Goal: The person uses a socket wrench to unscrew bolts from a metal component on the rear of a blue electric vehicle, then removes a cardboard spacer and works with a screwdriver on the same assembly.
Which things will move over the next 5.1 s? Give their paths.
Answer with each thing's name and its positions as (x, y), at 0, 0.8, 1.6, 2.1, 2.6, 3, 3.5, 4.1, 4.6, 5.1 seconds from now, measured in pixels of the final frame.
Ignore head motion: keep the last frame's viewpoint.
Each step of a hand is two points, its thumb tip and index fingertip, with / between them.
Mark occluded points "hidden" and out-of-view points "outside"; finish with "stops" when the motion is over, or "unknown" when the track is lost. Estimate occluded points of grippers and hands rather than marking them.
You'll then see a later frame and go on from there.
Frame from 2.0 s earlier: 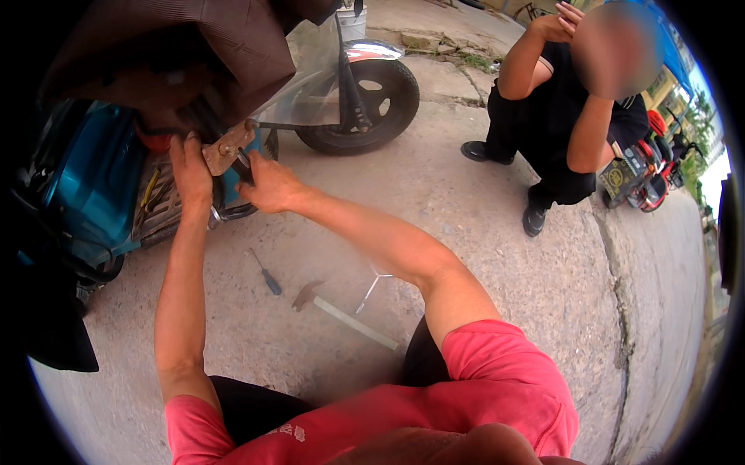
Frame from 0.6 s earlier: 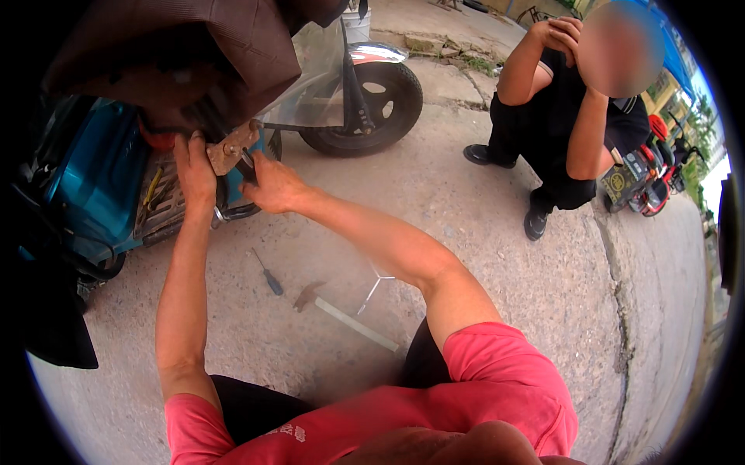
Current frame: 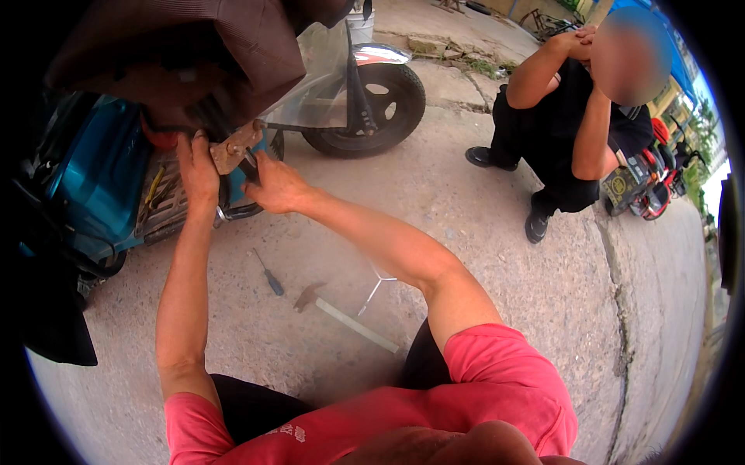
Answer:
left hand: (199, 135)/(201, 135) (175, 127)/(179, 128) (112, 119)/(109, 105) (202, 130)/(204, 132) (218, 150)/(204, 145) stops

